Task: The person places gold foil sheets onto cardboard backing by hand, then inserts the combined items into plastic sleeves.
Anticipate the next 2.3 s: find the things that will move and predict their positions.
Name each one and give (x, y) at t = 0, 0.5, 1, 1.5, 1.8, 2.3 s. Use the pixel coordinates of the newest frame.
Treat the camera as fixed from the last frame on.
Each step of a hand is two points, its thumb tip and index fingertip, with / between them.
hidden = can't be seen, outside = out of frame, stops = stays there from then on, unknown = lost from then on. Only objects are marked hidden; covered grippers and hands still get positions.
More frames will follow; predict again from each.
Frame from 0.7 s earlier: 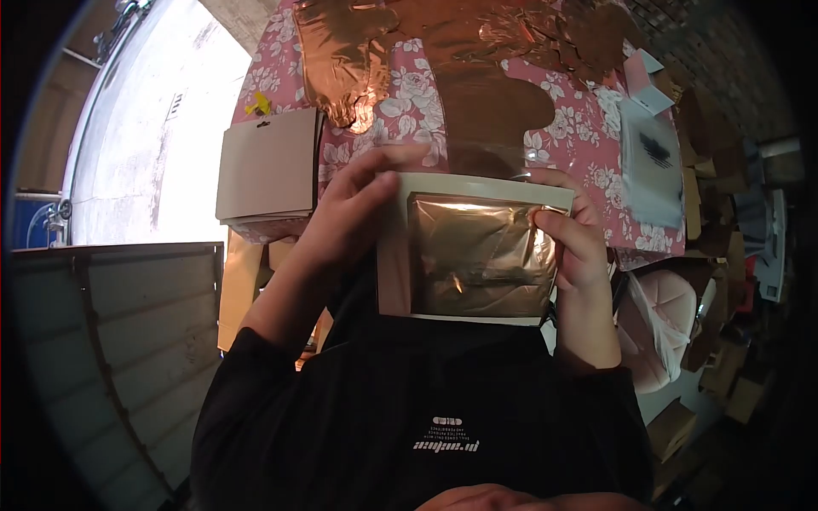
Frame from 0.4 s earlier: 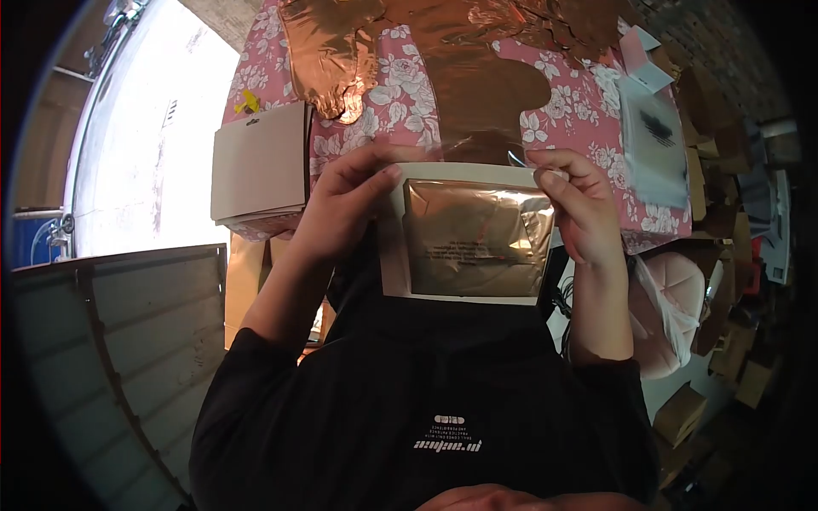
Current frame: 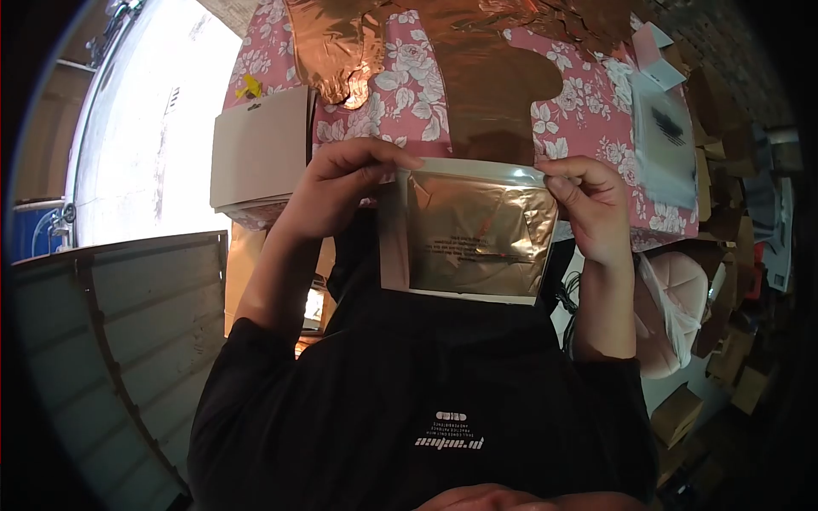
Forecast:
plastic sleeve with gold foil and cardboard backing: (468, 231) (465, 236) (463, 211) (438, 221) (368, 233) (251, 305)
left hand: (383, 170)/(407, 160) (376, 178)/(400, 184) (403, 155)/(396, 104) (381, 187)/(382, 168) (279, 214)/(282, 190) (224, 329)/(221, 322)
right hand: (552, 181)/(542, 168) (556, 186)/(538, 180) (538, 164)/(536, 141) (503, 190)/(504, 181) (492, 191)/(487, 190) (540, 156)/(533, 159)

